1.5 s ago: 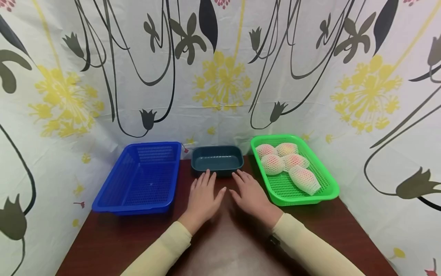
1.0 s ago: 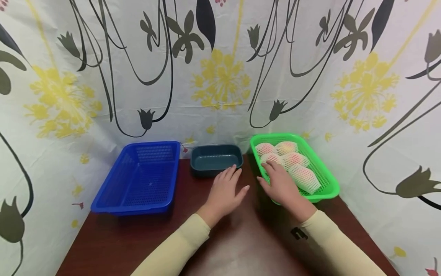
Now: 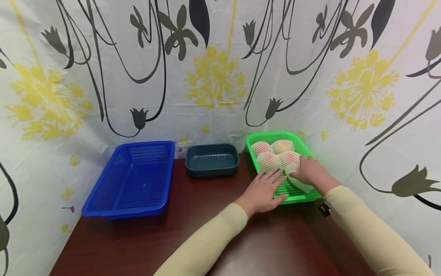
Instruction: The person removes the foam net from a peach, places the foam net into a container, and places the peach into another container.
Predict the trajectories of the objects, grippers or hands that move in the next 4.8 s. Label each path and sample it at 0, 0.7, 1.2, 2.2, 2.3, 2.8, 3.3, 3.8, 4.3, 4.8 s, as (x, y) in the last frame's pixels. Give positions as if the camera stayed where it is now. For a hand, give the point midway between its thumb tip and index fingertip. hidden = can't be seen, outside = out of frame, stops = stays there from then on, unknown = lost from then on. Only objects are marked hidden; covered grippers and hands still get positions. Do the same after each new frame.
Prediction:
pink and yellow peach: (300, 180) (299, 179) (300, 179) (300, 171) (297, 168) (275, 163) (241, 174) (215, 183) (212, 188) (210, 192)
white foam net: (301, 183) (300, 182) (300, 183) (300, 174) (297, 169) (274, 163) (239, 174) (213, 183) (209, 188) (207, 192)
left hand: (291, 186) (290, 189) (290, 190) (287, 190) (284, 188) (253, 178) (224, 173) (210, 168) (209, 170) (209, 172)
right hand: (300, 166) (296, 179) (296, 177) (298, 173) (295, 171) (273, 165) (242, 176) (217, 185) (214, 190) (210, 193)

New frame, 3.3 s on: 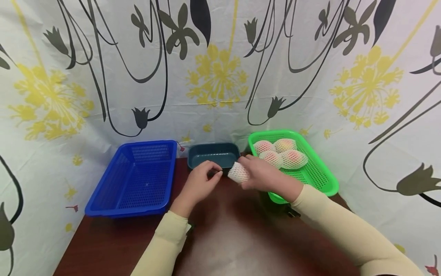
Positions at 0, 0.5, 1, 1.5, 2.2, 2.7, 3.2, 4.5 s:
pink and yellow peach: (243, 173) (218, 182) (215, 188) (213, 191) (214, 189) (216, 189) (216, 190) (218, 169)
white foam net: (241, 173) (216, 183) (212, 188) (209, 192) (212, 190) (215, 190) (215, 190) (216, 170)
left hand: (226, 173) (212, 168) (211, 169) (211, 171) (208, 173) (205, 176) (205, 177) (201, 168)
right hand: (244, 175) (219, 185) (216, 189) (212, 192) (215, 186) (222, 184) (220, 189) (223, 169)

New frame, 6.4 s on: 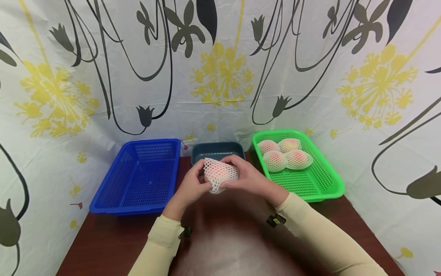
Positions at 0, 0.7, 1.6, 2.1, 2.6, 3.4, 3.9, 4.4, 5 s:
white foam net: (221, 175) (225, 176) (233, 174) (234, 161) (228, 148) (223, 143) (222, 148) (223, 156) (223, 159)
right hand: (225, 174) (233, 177) (239, 174) (241, 161) (234, 149) (230, 143) (231, 147) (229, 159) (230, 162)

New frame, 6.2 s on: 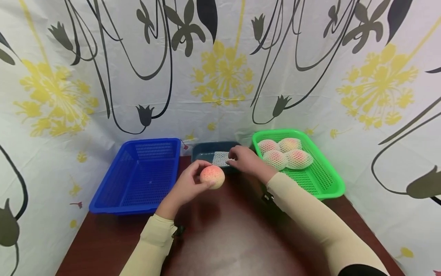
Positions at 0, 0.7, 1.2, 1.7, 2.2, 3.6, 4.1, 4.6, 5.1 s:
pink and yellow peach: (212, 178) (214, 179) (208, 175) (186, 163) (168, 152) (142, 145) (142, 157) (142, 160) (142, 160)
left hand: (216, 174) (218, 176) (211, 172) (189, 160) (172, 148) (146, 140) (143, 152) (143, 157) (143, 157)
right hand: (232, 161) (233, 181) (234, 182) (235, 184) (236, 185) (233, 188) (233, 190) (232, 195) (231, 197)

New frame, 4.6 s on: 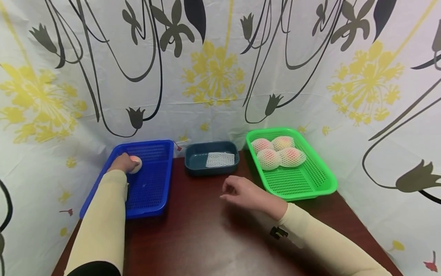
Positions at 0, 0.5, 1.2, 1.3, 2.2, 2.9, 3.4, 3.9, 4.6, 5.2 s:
left hand: (135, 160) (135, 160) (135, 155) (137, 151) (202, 169) (216, 182) (236, 183) (270, 184) (289, 181) (288, 183)
right hand: (226, 196) (225, 198) (224, 200) (224, 200) (227, 193) (231, 189) (249, 177) (272, 163) (287, 151) (286, 152)

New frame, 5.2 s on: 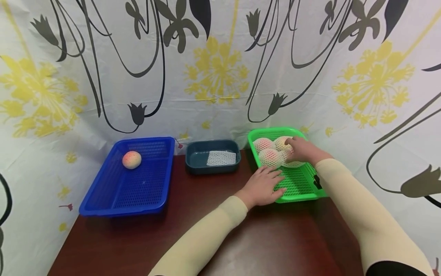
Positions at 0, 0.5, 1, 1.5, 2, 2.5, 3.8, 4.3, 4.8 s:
peach in white foam net: (292, 157) (292, 157) (290, 158) (289, 158) (294, 150) (293, 145) (229, 173) (216, 177) (214, 189)
left hand: (290, 184) (289, 184) (289, 185) (289, 186) (289, 186) (289, 187) (214, 168) (204, 165) (205, 166)
right hand: (289, 152) (287, 158) (289, 159) (289, 159) (298, 149) (297, 147) (232, 173) (220, 177) (218, 186)

